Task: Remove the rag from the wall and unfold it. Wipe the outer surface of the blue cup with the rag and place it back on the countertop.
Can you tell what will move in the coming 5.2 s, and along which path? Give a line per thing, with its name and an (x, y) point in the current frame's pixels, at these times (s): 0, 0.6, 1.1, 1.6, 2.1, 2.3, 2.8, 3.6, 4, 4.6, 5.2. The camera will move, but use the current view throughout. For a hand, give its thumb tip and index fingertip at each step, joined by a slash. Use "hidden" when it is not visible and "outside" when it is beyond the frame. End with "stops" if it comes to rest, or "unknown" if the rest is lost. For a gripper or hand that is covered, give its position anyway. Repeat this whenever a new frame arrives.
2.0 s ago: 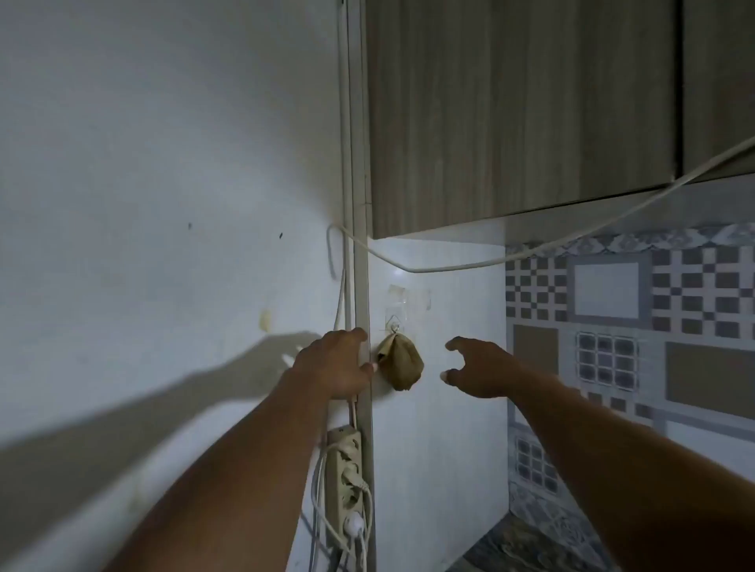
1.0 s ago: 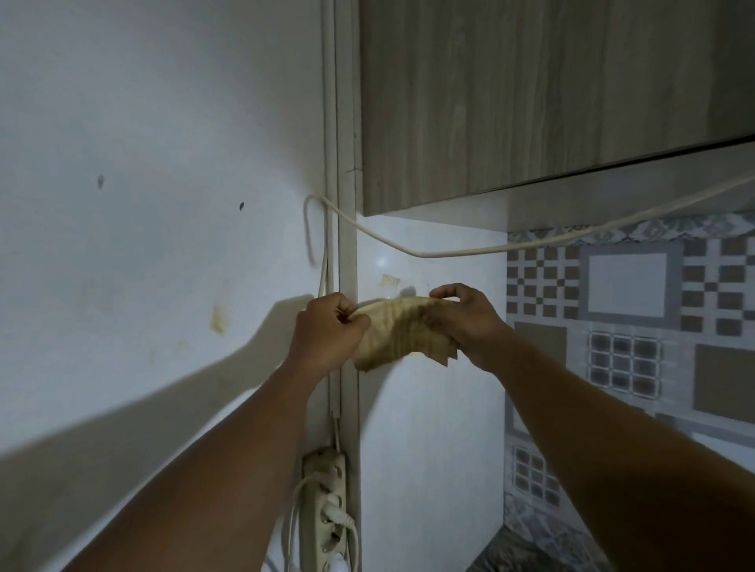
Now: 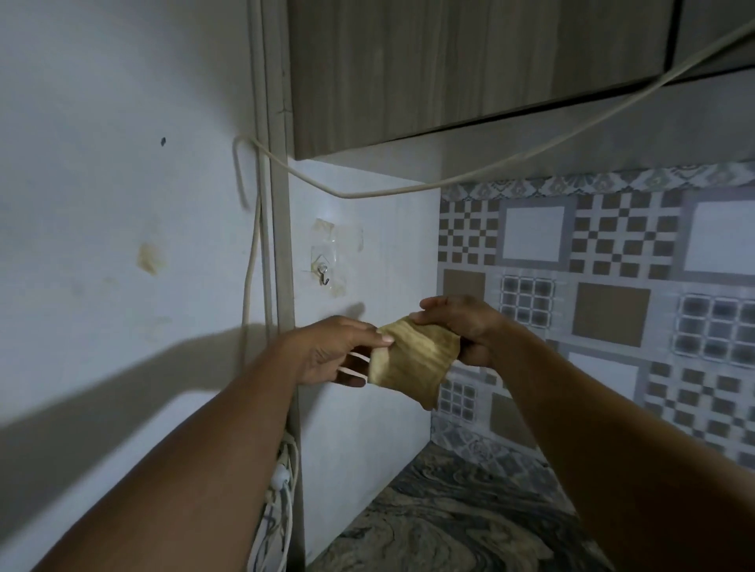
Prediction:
tan rag: (414, 360) (456, 410) (502, 427) (568, 509) outside outside outside outside outside (579, 549) outside
translucent blue cup: hidden outside outside outside outside outside outside outside outside (558, 555) (568, 545)
left hand: (393, 344)/(391, 350) (443, 381)/(442, 369) (465, 407)/(460, 402) (534, 493)/(523, 484) (524, 571)/(497, 565) outside outside (553, 561)/(545, 569) (548, 562)/(547, 568) (566, 527)/(559, 536) (557, 523)/(556, 529)
right hand: (408, 321)/(415, 312) (468, 387)/(456, 403) (500, 416)/(510, 418) (569, 515)/(548, 491) outside outside outside outside (572, 563)/(545, 562) (585, 529)/(556, 538) (595, 535)/(561, 542)

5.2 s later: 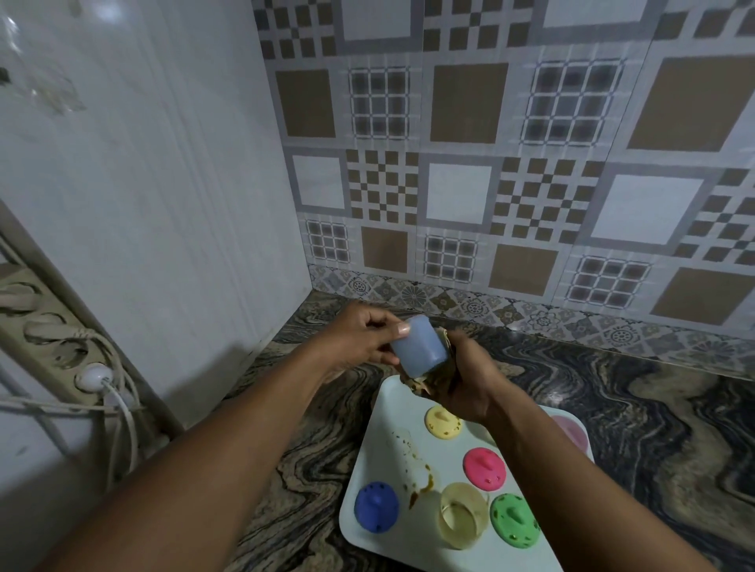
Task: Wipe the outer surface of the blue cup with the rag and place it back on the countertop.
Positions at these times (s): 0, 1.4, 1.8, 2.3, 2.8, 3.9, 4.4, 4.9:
tan rag: (436, 374) (411, 322) (410, 317) (418, 320) (424, 323) (393, 312) (393, 353) (396, 353)
translucent blue cup: (418, 346) (398, 318) (400, 341) (406, 340) (404, 339) (381, 341) (380, 338) (389, 331)
left hand: (407, 331)/(408, 336) (372, 294)/(376, 313) (386, 299)/(392, 323) (393, 299)/(393, 322) (415, 333)/(396, 315) (357, 310)/(375, 334) (352, 308)/(367, 334) (381, 320)/(379, 327)
right hand: (443, 330)/(415, 344) (422, 323)/(409, 296) (428, 306)/(402, 317) (436, 305)/(411, 332) (433, 315)/(411, 330) (408, 320)/(384, 310) (407, 339)/(401, 307) (415, 324)/(393, 351)

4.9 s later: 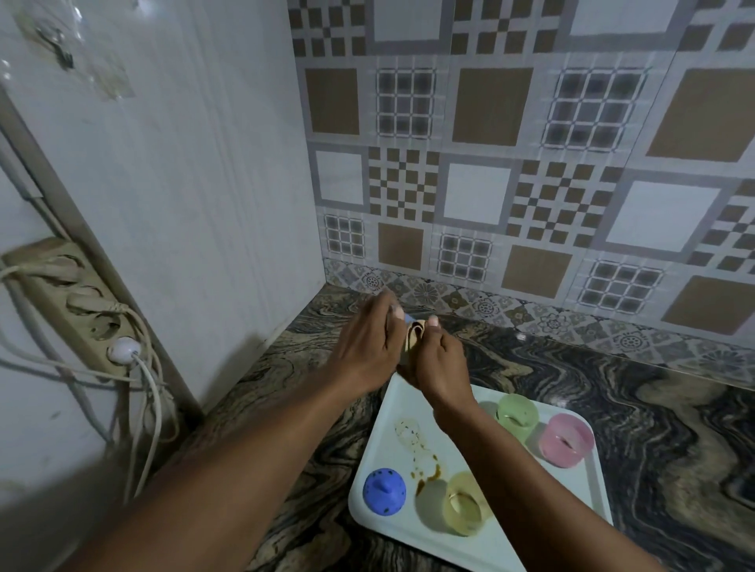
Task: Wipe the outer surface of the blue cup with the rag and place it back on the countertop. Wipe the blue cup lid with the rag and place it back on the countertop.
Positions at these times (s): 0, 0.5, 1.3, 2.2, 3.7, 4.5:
tan rag: (413, 342) (432, 330) (409, 341) (418, 347) (438, 407) hidden
translucent blue cup: (408, 320) (396, 329) (384, 354) (389, 351) (308, 469) (308, 469)
blue cup lid: (385, 491) (385, 491) (385, 491) (385, 491) (383, 494) (386, 414)
left hand: (400, 308)/(396, 316) (396, 310)/(387, 318) (388, 364)/(389, 331) (372, 318)/(368, 342) (384, 487)/(397, 466) (382, 400)/(384, 397)
right hand: (432, 314)/(409, 340) (427, 324)/(418, 330) (426, 357)/(400, 333) (431, 362)/(412, 335) (446, 401)/(442, 401) (426, 434)/(396, 393)

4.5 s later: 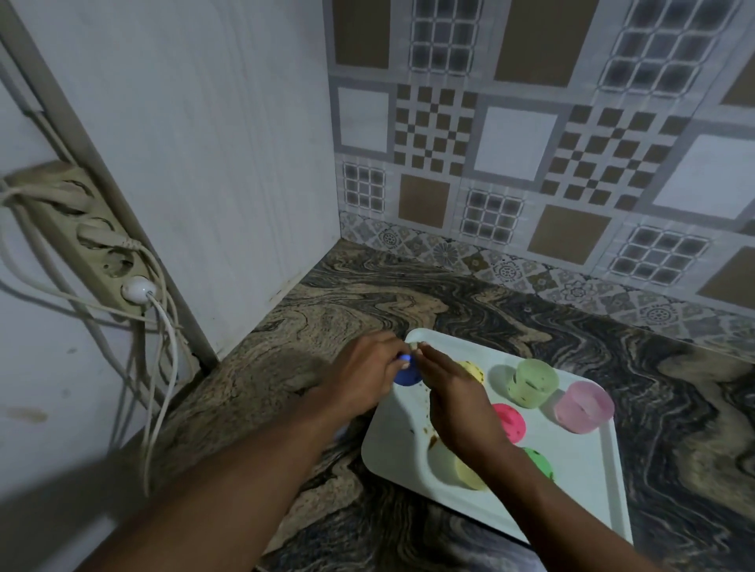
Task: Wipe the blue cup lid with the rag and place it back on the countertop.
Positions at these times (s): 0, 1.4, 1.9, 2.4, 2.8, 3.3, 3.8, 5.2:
tan rag: hidden (445, 353) (462, 318) (427, 328) (426, 310) (461, 311) (458, 320) (416, 328)
blue cup lid: (407, 369) (413, 345) (430, 330) (410, 324) (413, 300) (418, 312) (412, 298) (400, 316)
left hand: (402, 355)/(403, 353) (419, 321)/(415, 324) (430, 311)/(422, 314) (402, 303)/(404, 310) (400, 287)/(407, 292) (409, 313)/(415, 299) (402, 298)/(402, 282) (397, 300)/(390, 311)
right hand: (445, 391)/(416, 349) (433, 329)/(426, 331) (466, 312)/(455, 302) (442, 361)/(426, 331) (432, 344)/(425, 316) (482, 323)/(474, 290) (473, 332)/(465, 296) (440, 345)/(419, 329)

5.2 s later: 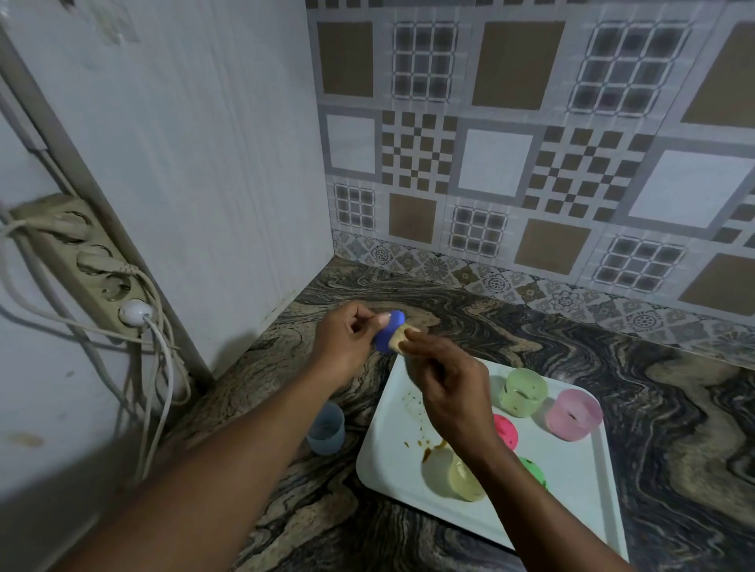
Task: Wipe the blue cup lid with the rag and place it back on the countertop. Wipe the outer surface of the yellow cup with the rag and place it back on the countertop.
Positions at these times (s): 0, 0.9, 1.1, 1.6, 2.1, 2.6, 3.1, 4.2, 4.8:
tan rag: (403, 342) (393, 373) (380, 389) (381, 398) (477, 370) (530, 410) (448, 375) (497, 381) (489, 365)
blue cup lid: (388, 330) (312, 400) (297, 435) (302, 436) (323, 435) (348, 433) stops
translucent yellow cup: (464, 479) (464, 479) (464, 479) (464, 479) (464, 479) (479, 464) (443, 410) (474, 388) (471, 372)
left hand: (386, 315)/(380, 326) (326, 380)/(322, 381) (319, 413)/(317, 408) (324, 411)/(319, 406) (407, 417)/(401, 394) (480, 475)/(478, 473) (435, 386)/(443, 386) (466, 371)/(479, 374) (465, 361)/(466, 370)
right hand: (427, 358)/(407, 342) (407, 357)/(400, 360) (387, 383)/(379, 374) (387, 398)/(382, 395) (491, 361)/(473, 358) (545, 399)/(530, 389) (462, 370)/(439, 366) (485, 346)/(440, 378) (491, 333)/(459, 364)

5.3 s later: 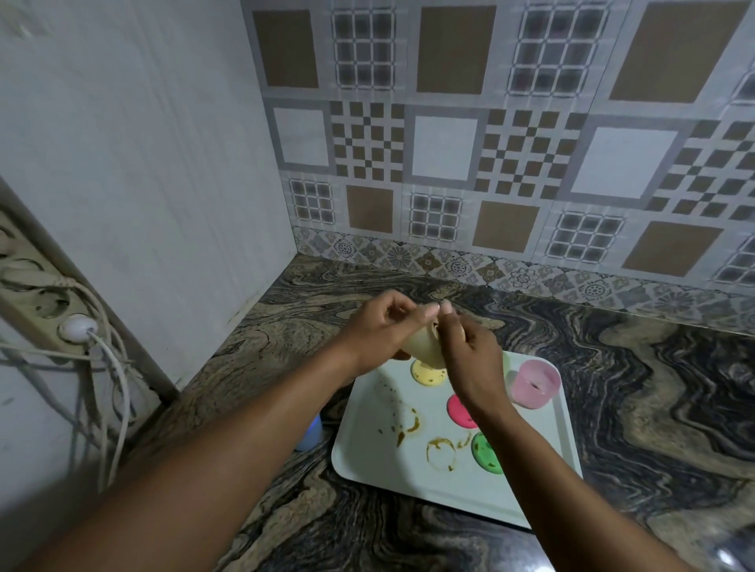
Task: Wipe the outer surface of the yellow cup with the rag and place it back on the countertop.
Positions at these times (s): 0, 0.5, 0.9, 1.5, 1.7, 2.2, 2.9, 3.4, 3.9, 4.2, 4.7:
tan rag: (438, 324) (427, 308) (421, 305) (386, 308) (394, 331) (391, 314) (432, 314) (429, 317) (439, 334) (397, 302) (410, 291)
translucent yellow cup: (425, 343) (404, 335) (395, 322) (370, 319) (360, 321) (379, 320) (408, 323) (404, 327) (404, 324) (376, 320) (382, 322)
left hand: (436, 308)/(425, 312) (387, 305)/(410, 326) (364, 299)/(387, 308) (348, 303)/(373, 312) (326, 308)/(356, 318) (356, 294)/(371, 306) (416, 323)/(408, 295) (414, 328)/(399, 300) (397, 331)/(394, 300) (366, 300)/(390, 312) (371, 309)/(377, 300)
right hand: (451, 301)/(435, 335) (435, 317)/(421, 291) (435, 305)/(412, 294) (382, 331)/(384, 295) (397, 345)/(392, 319) (406, 291)/(378, 309) (448, 295)/(416, 315) (447, 294)/(416, 322) (451, 315)/(432, 325) (402, 313)/(391, 285) (418, 288)/(397, 288)

